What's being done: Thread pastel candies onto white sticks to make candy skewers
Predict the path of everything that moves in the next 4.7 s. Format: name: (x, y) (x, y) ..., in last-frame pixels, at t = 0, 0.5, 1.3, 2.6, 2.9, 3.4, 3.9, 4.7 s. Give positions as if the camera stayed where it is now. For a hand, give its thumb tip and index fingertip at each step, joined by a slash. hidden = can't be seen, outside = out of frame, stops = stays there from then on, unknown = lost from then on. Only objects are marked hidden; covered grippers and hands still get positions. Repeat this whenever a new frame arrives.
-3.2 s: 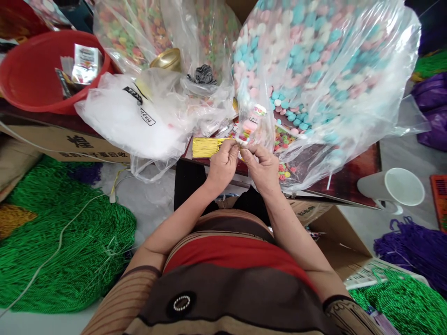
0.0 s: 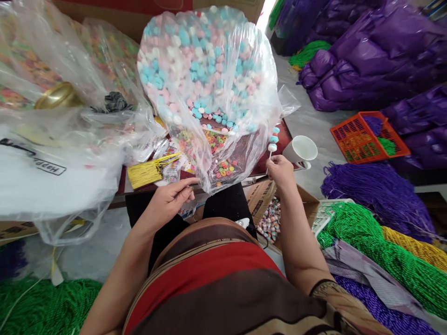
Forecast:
blue candy skewer: (273, 141) (256, 140) (200, 143) (222, 112) (218, 119) (202, 141) (216, 136) (215, 168)
clear printed candy wrapper: hidden hidden hidden (197, 146) (197, 148) (194, 160) (199, 164) (173, 174)
left hand: (193, 188)/(200, 182) (146, 172)/(152, 165) (155, 162)/(158, 157) (185, 153)/(192, 152) (194, 155)/(189, 143) (190, 166)/(186, 175) (192, 167)/(192, 173) (151, 172)/(161, 180)
right hand: (268, 160)/(265, 160) (244, 171)/(249, 172) (204, 174)/(206, 171) (207, 134)/(207, 142) (203, 144)/(205, 150) (203, 164)/(204, 164) (209, 158)/(212, 166) (232, 174)/(230, 183)

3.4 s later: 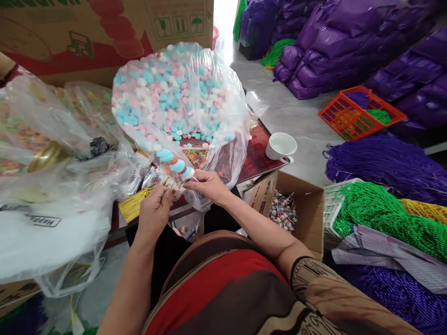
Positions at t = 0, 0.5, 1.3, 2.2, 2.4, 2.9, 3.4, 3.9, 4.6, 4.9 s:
blue candy skewer: (177, 166) (190, 158) (194, 188) (199, 192) (203, 194) (200, 196) (190, 189) (171, 188) (152, 196) (149, 186)
clear printed candy wrapper: (175, 184) (181, 186) (157, 203) (167, 204) (169, 209) (172, 208) (147, 197) (127, 192) (122, 190) (136, 181)
left hand: (173, 190)/(172, 200) (176, 191)/(178, 196) (132, 207)/(148, 211) (150, 207)/(161, 213) (153, 209)/(160, 218) (159, 208)/(164, 217) (72, 231)/(159, 183) (151, 193)/(158, 200) (137, 184)/(154, 192) (164, 189)/(170, 187)
right hand: (181, 187)/(186, 185) (186, 180)/(195, 185) (210, 190)/(210, 199) (217, 187)/(219, 188) (219, 187)/(221, 189) (217, 191)/(217, 193) (207, 194)/(207, 194) (197, 197)/(197, 196) (178, 206)/(179, 207) (174, 204)/(178, 211)

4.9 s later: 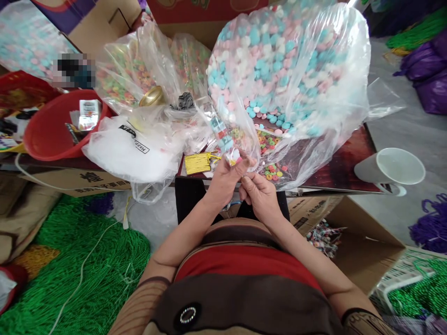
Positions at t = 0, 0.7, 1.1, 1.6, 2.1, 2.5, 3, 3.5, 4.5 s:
blue candy skewer: (228, 148) (210, 143) (227, 136) (250, 131) (236, 138) (271, 171) (247, 159) (183, 141) (217, 142)
clear printed candy wrapper: (223, 138) (209, 141) (225, 132) (251, 128) (236, 136) (273, 169) (248, 158) (182, 138) (217, 139)
left hand: (250, 156)/(244, 157) (225, 143)/(230, 152) (242, 162)/(238, 171) (222, 156)/(229, 150) (244, 160)/(241, 175) (269, 194)/(264, 208) (241, 174)/(234, 182) (192, 145)/(194, 158) unknown
right hand: (244, 175)/(238, 182) (238, 180)/(234, 181) (240, 176)/(240, 186) (241, 178)/(238, 185) (234, 188)/(238, 198) (253, 183)/(249, 173) (235, 168)/(241, 159) (224, 158)/(224, 161) (221, 161)/(222, 165)

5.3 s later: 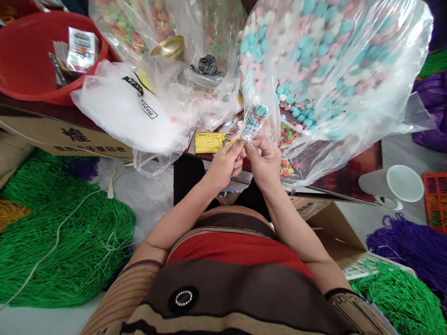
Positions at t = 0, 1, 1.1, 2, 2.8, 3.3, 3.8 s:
blue candy skewer: (253, 123) (231, 143) (250, 175) (343, 238) hidden hidden hidden
clear printed candy wrapper: (254, 120) (231, 142) (250, 177) (342, 236) hidden hidden hidden
large clear bag of pastel candies: (332, 71) (332, 71) (332, 71) (332, 71) (326, 60) (330, 57) (324, 51)
left hand: (242, 137)/(240, 154) (212, 112)/(246, 152) (237, 127)/(242, 172) (281, 174)/(290, 165) (286, 175)/(288, 165) (286, 175)/(287, 166) (284, 174)/(281, 166)
right hand: (244, 142)/(244, 150) (250, 146)/(245, 153) (252, 145)/(247, 151) (349, 229)/(344, 233) (352, 138)/(346, 136) (344, 129)/(357, 112) (296, 136)/(302, 114)

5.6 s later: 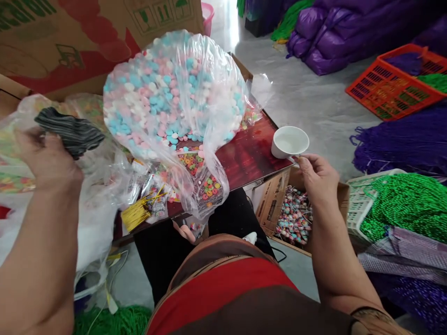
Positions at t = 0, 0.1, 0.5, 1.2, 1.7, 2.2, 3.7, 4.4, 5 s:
white mug: (290, 144) (291, 144) (291, 143) (293, 142) (304, 137) (314, 142) (274, 137) stops
gray striped cloth: hidden (95, 130) (233, 135) (257, 121) (265, 156) (273, 128) (256, 169) (248, 167) (248, 167)
right hand: (298, 157)/(300, 157) (292, 156)/(297, 157) (295, 152)/(302, 156) (304, 150)/(307, 154) (314, 149)/(320, 150) (324, 154)/(330, 155) (285, 169)/(288, 161) (216, 167)/(198, 168) (213, 174)/(204, 177)

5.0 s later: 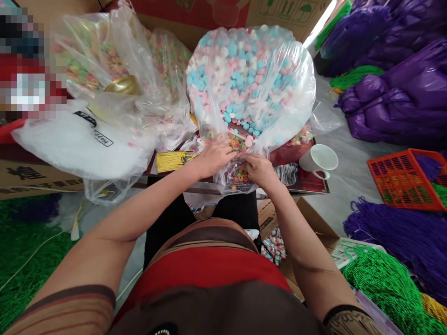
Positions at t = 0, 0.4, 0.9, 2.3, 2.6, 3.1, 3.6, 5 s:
large clear bag of pastel candies: (250, 91) (251, 93) (252, 97) (250, 102) (250, 102) (250, 98) (250, 100) (248, 91)
left hand: (226, 156)/(235, 156) (227, 185)/(234, 179) (235, 176)/(238, 178) (231, 197)/(234, 201) (232, 198)/(234, 202) (232, 194)/(238, 191) (228, 190)/(234, 188) (232, 171)/(235, 168)
right hand: (249, 162)/(238, 160) (257, 169)/(249, 168) (252, 183)/(246, 177) (253, 169)/(248, 171) (247, 185)/(245, 182) (242, 171)/(238, 171) (244, 172)/(240, 171) (244, 166)/(243, 160)

